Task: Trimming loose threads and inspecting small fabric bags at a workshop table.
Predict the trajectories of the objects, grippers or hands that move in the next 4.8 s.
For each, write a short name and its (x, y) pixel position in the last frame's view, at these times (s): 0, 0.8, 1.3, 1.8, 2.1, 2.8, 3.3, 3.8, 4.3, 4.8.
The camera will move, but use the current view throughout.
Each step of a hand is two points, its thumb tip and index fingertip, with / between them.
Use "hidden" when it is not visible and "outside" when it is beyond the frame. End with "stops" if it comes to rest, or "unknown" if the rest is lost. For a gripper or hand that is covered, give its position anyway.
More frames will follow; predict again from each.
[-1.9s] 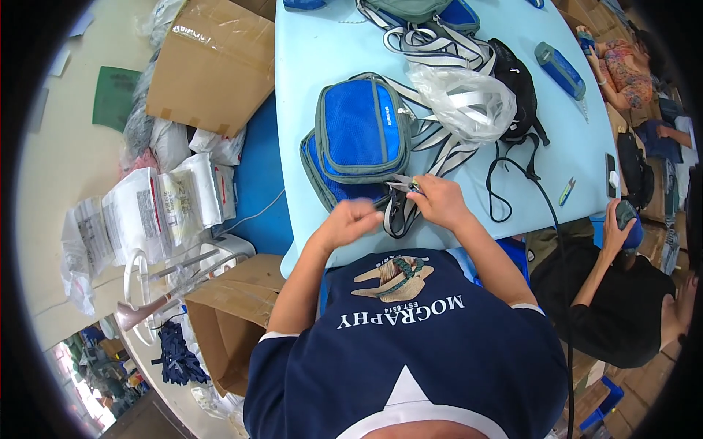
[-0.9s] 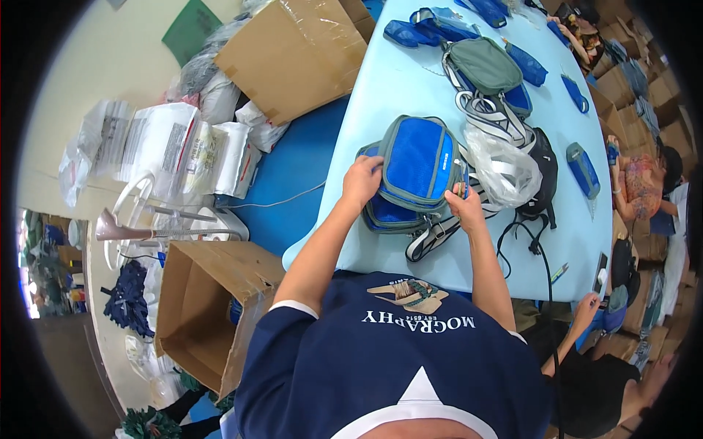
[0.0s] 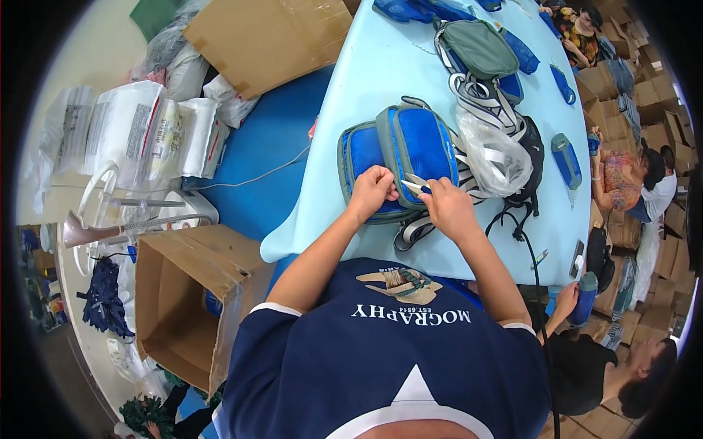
small metal thread snips: (417, 185) (411, 187) (411, 188) (457, 180) (461, 179) (438, 192) (454, 206) (437, 210) stops
left hand: (393, 173)/(394, 178) (396, 173)/(396, 177) (393, 185)/(391, 193) (396, 177)/(394, 185) (410, 174)/(404, 184) (428, 192)/(424, 201) (413, 196)/(409, 204) stops
right hand: (425, 196)/(433, 185) (413, 196)/(423, 189) (416, 200)/(426, 190) (440, 179)/(459, 180) (444, 181)/(457, 182) (442, 194)/(447, 195) (451, 213)/(454, 203) (442, 223)/(452, 211) (444, 221)/(452, 208) (446, 219)/(453, 205)

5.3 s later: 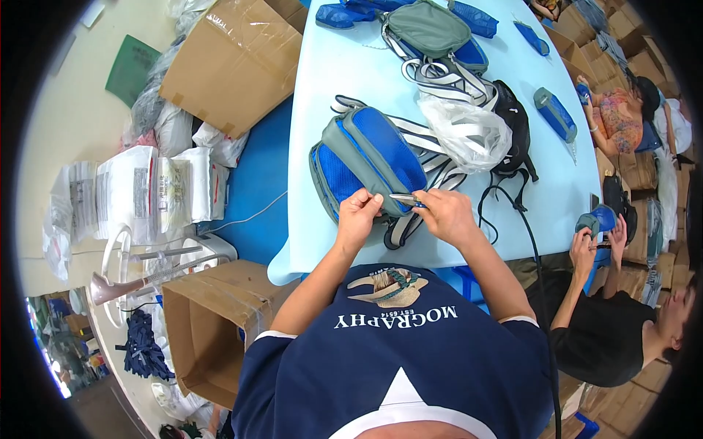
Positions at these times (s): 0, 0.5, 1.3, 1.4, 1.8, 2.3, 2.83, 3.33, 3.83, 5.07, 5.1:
blue and gray zippered bag with striped strap: (375, 157) (347, 179) (352, 196) (346, 200) (353, 198) (348, 200) (352, 203) (350, 202) (353, 215) (357, 205) (357, 205)
small metal thread snips: (406, 200) (420, 161) (411, 155) (417, 173) (426, 188) (446, 180) (447, 199) (410, 207) (398, 202) (415, 207) (413, 208)
left hand: (383, 195)/(382, 205) (301, 193)/(298, 192) (326, 188)/(320, 171) (324, 180)/(318, 165) (375, 172)/(373, 152) (386, 194)/(386, 187) (386, 175)/(382, 172) (384, 177)/(383, 176) (384, 183)/(383, 183) (385, 237)/(381, 235) (388, 220)/(386, 217)
right hand: (420, 209)/(420, 194) (415, 168)/(421, 173) (406, 158)/(399, 161) (406, 178)/(400, 187) (415, 189)/(407, 198) (432, 177)/(423, 186) (436, 196)/(437, 193) (411, 221)/(416, 217) (403, 214)/(410, 215) (417, 217)/(422, 225) (416, 217)/(421, 225)

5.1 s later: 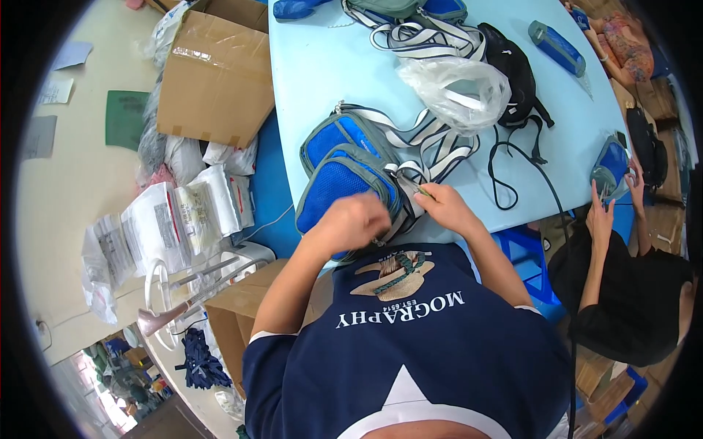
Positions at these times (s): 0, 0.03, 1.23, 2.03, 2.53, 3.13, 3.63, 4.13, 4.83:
blue and gray zippered bag with striped strap: (347, 200) (347, 200) (349, 208) (346, 208) (347, 208) (346, 202) (326, 181) (330, 178) (343, 172)
small metal thread snips: (414, 185) (413, 186) (409, 166) (382, 171) (386, 173) (363, 145) (385, 145) (390, 141) (410, 136)
left hand: (383, 227)/(378, 225) (381, 209)/(379, 206) (370, 165)/(372, 160) (367, 158)/(367, 159) (368, 153)/(367, 153) (361, 244)/(333, 210) (361, 196)/(344, 186) (363, 189)/(355, 181) (376, 172)/(366, 172)
right hand: (417, 196)/(427, 202) (417, 196)/(426, 202) (413, 179)/(423, 172) (395, 179)/(405, 175) (397, 181)/(406, 178) (367, 155)/(377, 149) (374, 152)/(383, 157) (376, 152)/(379, 160) (399, 144)/(395, 151)

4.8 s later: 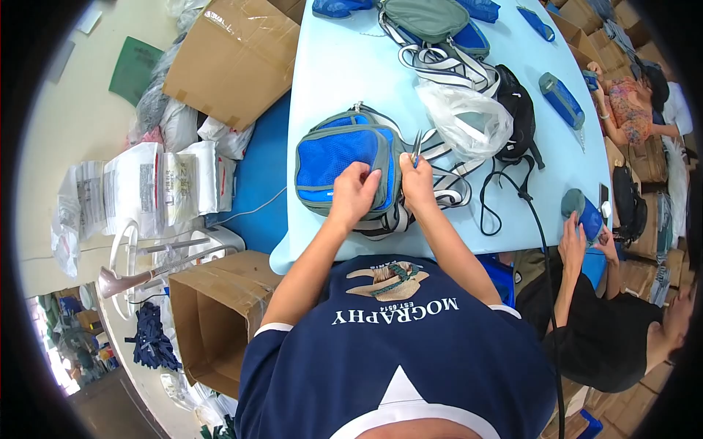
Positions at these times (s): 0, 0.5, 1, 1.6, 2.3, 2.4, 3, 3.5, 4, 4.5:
blue and gray zippered bag with striped strap: (346, 169) (345, 172) (344, 171) (344, 172) (343, 173) (342, 171) (340, 170) (333, 166) (333, 162) (335, 160)
small metal thread snips: (416, 149) (413, 156) (412, 155) (399, 185) (397, 187) (410, 175) (404, 157) (385, 159) (379, 172) (390, 157)
left hand: (379, 175)/(368, 173) (382, 187)/(382, 179) (380, 184)/(381, 182) unknown
right hand: (405, 154)/(398, 161) (400, 155)/(396, 165) (401, 159)/(404, 166) (404, 197)/(413, 189) (406, 196)/(415, 193) (411, 187)/(423, 185) (394, 167)/(398, 172) (372, 170)/(381, 169) (362, 176)/(372, 171) (375, 162)/(377, 171)

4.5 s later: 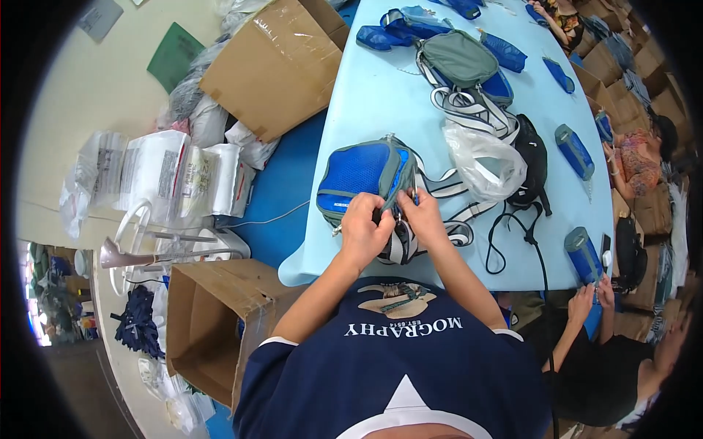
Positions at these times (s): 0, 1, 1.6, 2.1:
small metal thread snips: (414, 190) (393, 207) (401, 211) (416, 202)
right hand: (400, 192)/(400, 201) (402, 214)/(407, 207) (407, 212)/(411, 208) (409, 206)/(413, 205)

